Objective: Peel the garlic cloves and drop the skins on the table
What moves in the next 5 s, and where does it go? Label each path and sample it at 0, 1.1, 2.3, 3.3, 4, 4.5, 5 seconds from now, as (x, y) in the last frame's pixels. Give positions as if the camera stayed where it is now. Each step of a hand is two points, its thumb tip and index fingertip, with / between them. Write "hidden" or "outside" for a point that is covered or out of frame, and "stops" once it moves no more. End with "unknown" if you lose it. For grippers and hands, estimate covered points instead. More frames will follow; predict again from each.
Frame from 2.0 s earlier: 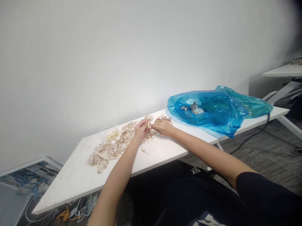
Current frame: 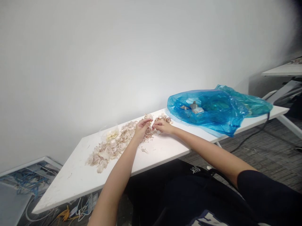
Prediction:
left hand: (150, 122)/(150, 120) (148, 121)/(148, 120) (151, 122)/(151, 122) (151, 124)/(151, 126) (153, 124)/(152, 127) (153, 125)/(152, 126) (147, 120)/(147, 122)
right hand: (152, 126)/(153, 131) (152, 126)/(152, 130) (153, 127)/(154, 128) (156, 123)/(157, 125) (157, 122)/(157, 123) (157, 122)/(158, 123) (155, 123)/(156, 125)

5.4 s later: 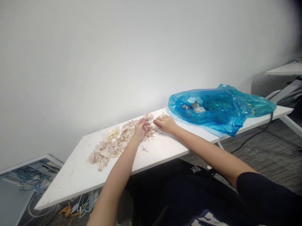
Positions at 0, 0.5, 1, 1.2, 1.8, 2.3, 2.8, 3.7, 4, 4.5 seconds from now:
left hand: (146, 118)/(147, 120) (151, 121)/(147, 120) stops

